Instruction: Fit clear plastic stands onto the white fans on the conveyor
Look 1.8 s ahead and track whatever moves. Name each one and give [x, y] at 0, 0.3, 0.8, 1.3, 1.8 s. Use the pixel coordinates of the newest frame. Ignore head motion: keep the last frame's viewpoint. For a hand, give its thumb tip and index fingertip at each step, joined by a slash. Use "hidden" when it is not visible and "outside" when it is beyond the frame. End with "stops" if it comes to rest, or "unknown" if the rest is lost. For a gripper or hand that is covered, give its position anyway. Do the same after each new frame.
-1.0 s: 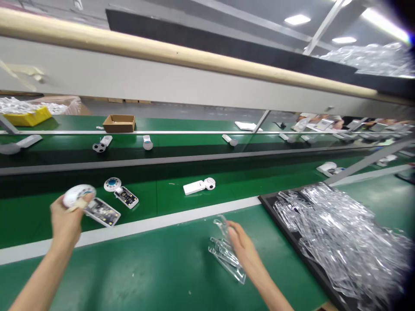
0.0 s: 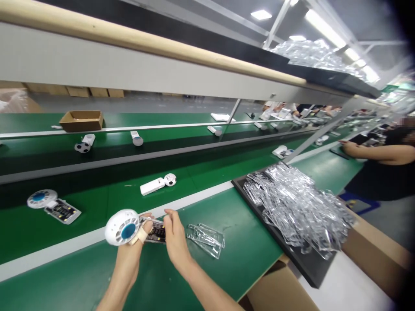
white handheld fan: [136, 229] [138, 237] [77, 195] stops
white fan with soccer-ball pattern: [158, 183] [158, 183] [158, 183] [159, 183] [170, 204]
clear plastic stand: hidden hidden [201, 233] [192, 209] [169, 212]
left hand: [152, 220]/[149, 215] [154, 227]/[147, 219] [127, 190]/[117, 178] [153, 179]/[151, 170] [156, 191]/[160, 185]
right hand: [166, 218]/[160, 214] [170, 209]/[162, 226] [212, 247]/[208, 241] [193, 216]/[195, 200] [171, 219]/[176, 198]

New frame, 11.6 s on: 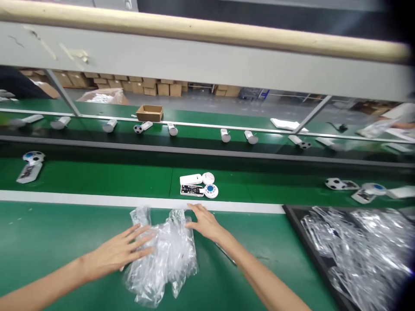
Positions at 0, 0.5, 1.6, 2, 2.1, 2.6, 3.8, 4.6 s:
bunch of bagged clear stands: [162, 255] [165, 252] [174, 259] [172, 260] [171, 260] [152, 266] [172, 258] [172, 265]
crumpled clear plastic bags: hidden hidden [142, 221] [141, 223] [140, 223] [62, 220] [104, 277] [27, 285]
left hand: [127, 252]/[155, 247] [145, 214]/[143, 205] [133, 208]/[137, 209] [142, 211]/[143, 211] [138, 209]/[140, 212] [55, 214]/[63, 217] [107, 248]/[112, 250] [40, 258]/[48, 265]
right hand: [188, 226]/[187, 206] [184, 215]/[178, 217] [153, 241]/[151, 225] [146, 232]/[143, 235] [144, 230]/[140, 235] [95, 241]/[87, 253] [141, 212]/[142, 210] [92, 246]/[83, 257]

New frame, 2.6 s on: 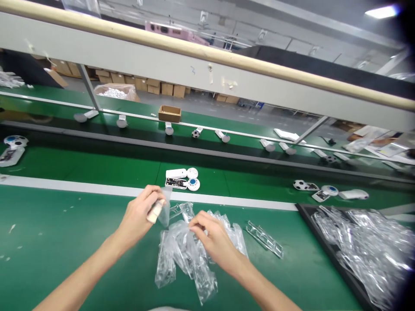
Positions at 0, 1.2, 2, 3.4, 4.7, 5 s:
bunch of bagged clear stands: [198, 252] [202, 249] [216, 252] [216, 239] stops
crumpled clear plastic bags: [165, 206] [167, 260] [144, 257] [93, 230] hidden outside
left hand: [160, 201]/[163, 203] [164, 235]/[167, 237] [148, 236]/[151, 242] [91, 202]/[88, 206] unknown
right hand: [195, 223]/[192, 232] [188, 206]/[188, 204] [188, 228]/[185, 236] [162, 241]/[161, 248] [99, 280]/[96, 288] outside

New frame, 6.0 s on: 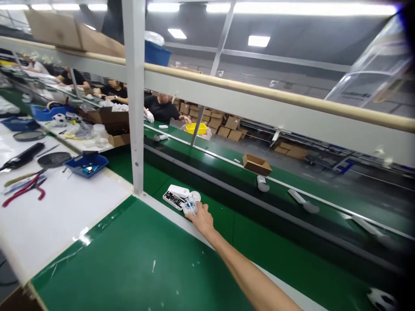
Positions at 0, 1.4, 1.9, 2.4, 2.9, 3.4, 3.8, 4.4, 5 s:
white handheld fan: [180, 203] outside stops
white handheld fan: [185, 193] [241, 273] [280, 303] outside [248, 248] [214, 210] stops
white fan with soccer-ball pattern: outside outside outside outside outside outside [369, 268] outside outside
clear plastic stand: [189, 207] outside outside outside [303, 290] [189, 195] stops
left hand: [152, 257]/[161, 252] [293, 265]/[289, 265] outside outside [276, 254]/[265, 251] [272, 228]/[253, 218] [305, 248]/[284, 230] [348, 278]/[305, 261] outside/[327, 304]
right hand: [189, 216]/[196, 205] outside outside outside outside outside outside outside/[322, 287] outside/[322, 309]

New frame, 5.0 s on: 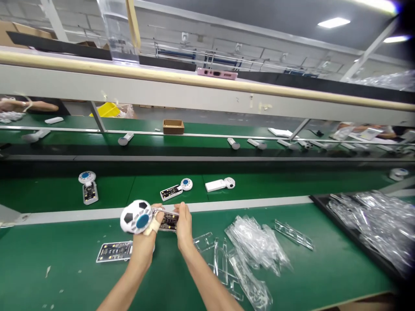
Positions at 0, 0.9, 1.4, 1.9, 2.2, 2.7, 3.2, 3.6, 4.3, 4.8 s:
white fan with soccer-ball pattern: [149, 219] [85, 196] [63, 188] [63, 188] [63, 188] [63, 188] [63, 188] [63, 188] [63, 188] hidden
white handheld fan: [176, 189] [176, 189] [152, 184] [143, 185] [148, 204] [155, 212] [156, 211] [153, 221] [54, 191] [54, 191]
white fan with soccer-ball pattern: [220, 184] [220, 184] [220, 184] [220, 184] [220, 184] [220, 184] [220, 184] [220, 184] [150, 185] [149, 185]
clear plastic stand: [166, 220] [98, 202] [66, 193] [66, 193] [66, 193] [66, 193] [66, 193] [66, 193] [66, 193] hidden
clear plastic stand: hidden [186, 237] [179, 227] [180, 215] [162, 212] [162, 219] [167, 219] [170, 221] hidden hidden
clear plastic stand: [204, 242] [204, 242] [204, 242] [204, 242] [204, 242] [204, 242] [204, 242] [204, 242] [199, 236] [192, 230]
right hand: [181, 204]/[171, 207] [194, 237]/[180, 232] [190, 226]/[180, 222] [180, 219]/[181, 208] [161, 220]/[168, 200] [163, 231]/[168, 210] [174, 216]/[171, 205] [183, 201]/[173, 215] [195, 247]/[195, 235] [191, 224]/[191, 215]

